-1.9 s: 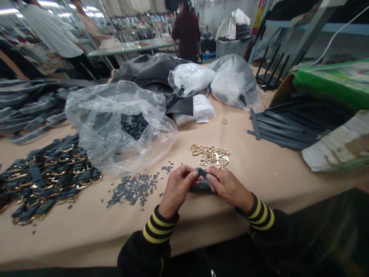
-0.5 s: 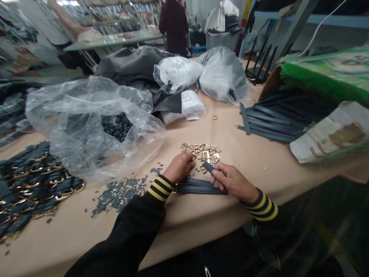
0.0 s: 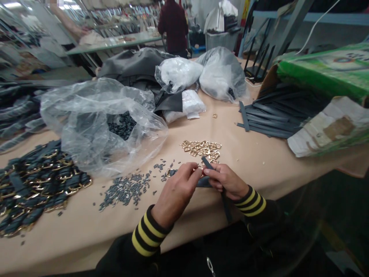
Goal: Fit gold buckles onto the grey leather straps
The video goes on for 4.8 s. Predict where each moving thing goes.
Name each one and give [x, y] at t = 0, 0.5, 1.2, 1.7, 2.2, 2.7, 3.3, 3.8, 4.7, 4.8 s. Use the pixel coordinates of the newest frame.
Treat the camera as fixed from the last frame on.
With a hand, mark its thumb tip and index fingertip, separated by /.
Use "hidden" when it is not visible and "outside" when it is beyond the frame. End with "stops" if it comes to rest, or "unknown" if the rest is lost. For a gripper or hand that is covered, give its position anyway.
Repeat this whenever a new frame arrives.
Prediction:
grey leather strap: [214, 175] [214, 194] [202, 183] [200, 197] [197, 193] [190, 190] [189, 194] [190, 195] [194, 199] [193, 201]
gold buckle: [201, 168] [198, 191] [190, 189] [191, 194] [195, 193] [194, 193] [195, 197] [194, 198] [180, 200] [180, 202]
left hand: [195, 178]/[204, 172] [192, 193]/[203, 184] [191, 190]/[195, 186] [191, 192]/[193, 188] [194, 194]/[197, 191] [189, 192]/[191, 189] [195, 195]/[193, 194] [193, 197]/[194, 191] [188, 202]/[183, 205] [188, 202]/[182, 205]
right hand: [203, 170]/[203, 173] [200, 188]/[199, 190] [202, 182]/[201, 183] [199, 198]/[198, 199] [197, 194]/[196, 188] [198, 196]/[197, 199] [198, 196]/[198, 192] [195, 197]/[201, 192] [199, 206]/[202, 202] [196, 201]/[201, 203]

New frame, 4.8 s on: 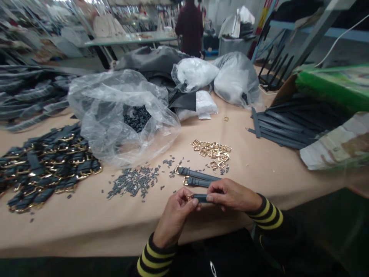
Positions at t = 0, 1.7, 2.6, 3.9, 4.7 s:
grey leather strap: [202, 198] [176, 170] [186, 162] [202, 180] [207, 183]
gold buckle: [190, 198] [164, 169] [164, 170] [180, 192] [188, 192]
handful of black keeper loops: hidden [137, 122] [215, 134] stops
left hand: [198, 198]/[192, 201] [170, 167]/[172, 173] [172, 168]/[173, 173] [186, 188]/[189, 194] [196, 189]/[197, 195]
right hand: [207, 199]/[210, 201] [128, 118]/[133, 122] [217, 133]/[216, 120] [202, 182]/[201, 187] [206, 185]/[204, 185]

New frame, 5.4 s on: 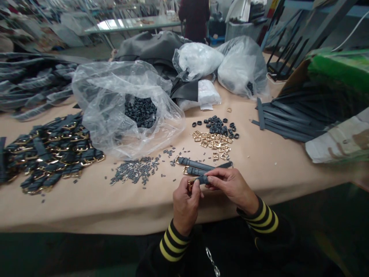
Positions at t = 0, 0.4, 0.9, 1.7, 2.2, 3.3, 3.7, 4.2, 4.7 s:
grey leather strap: [209, 175] [209, 172] [207, 168] [207, 170] [210, 171] [216, 189] [220, 197] [219, 198] [213, 193]
gold buckle: [191, 185] [193, 185] [189, 182] [189, 183] [194, 187] [192, 192] [199, 196] [200, 199] [203, 196]
black keeper loop: [204, 180] [206, 178] [204, 175] [200, 179] [203, 187] [199, 190] [205, 194] [207, 197] hidden
black keeper loop: hidden hidden hidden hidden hidden [224, 189] [216, 196] [215, 198] [210, 193]
left hand: [199, 182]/[199, 185] [200, 182]/[202, 185] [197, 180]/[199, 186] [195, 179]/[198, 187] [199, 185]/[204, 186] [206, 191]/[205, 195] [212, 194]/[209, 198] [213, 198]/[210, 202] [210, 198]/[210, 202]
right hand: [207, 178]/[203, 177] [210, 176]/[206, 174] [207, 175]/[205, 174] [206, 179]/[201, 178] [207, 186]/[204, 184] [228, 194]/[233, 199] [220, 198]/[227, 211] [219, 199]/[222, 209] [216, 197]/[220, 206]

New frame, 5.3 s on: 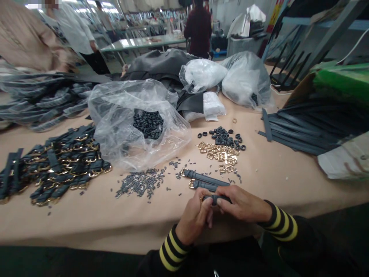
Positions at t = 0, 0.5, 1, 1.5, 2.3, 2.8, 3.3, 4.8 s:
grey leather strap: [221, 200] [217, 195] [218, 190] [218, 183] [209, 181] stops
grey leather strap: [267, 125] [267, 125] [267, 125] [267, 125] [214, 172] [213, 192] [221, 203] [228, 183]
left hand: [211, 201]/[213, 202] [214, 201]/[214, 196] [211, 199]/[215, 192] [205, 188]/[212, 181] [202, 173]/[202, 167] [187, 174]/[184, 177] [198, 192]/[198, 196] [197, 172]/[202, 171]
right hand: [218, 203]/[220, 209] [217, 199]/[221, 205] [218, 194]/[220, 198] [217, 183]/[216, 185] [234, 179]/[235, 178] [229, 202]/[232, 202] [211, 199]/[210, 201] [219, 172]/[218, 175]

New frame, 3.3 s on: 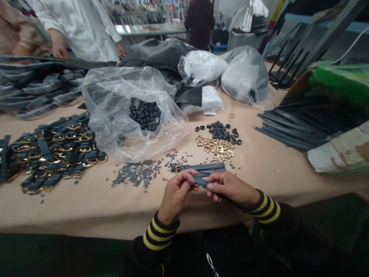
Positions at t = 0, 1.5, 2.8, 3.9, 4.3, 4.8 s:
grey leather strap: [216, 191] [223, 172] [214, 169] [205, 177] [214, 169] [234, 168]
left hand: [195, 181]/[194, 184] [194, 163]/[199, 162] [201, 170]/[198, 169] [213, 179]/[212, 174] [208, 162]/[212, 163] [211, 148]/[210, 149]
right hand: [207, 186]/[205, 189] [215, 162]/[214, 165] [211, 173]/[210, 180] [210, 176]/[205, 176] [215, 170]/[215, 176] [228, 157]/[226, 163]

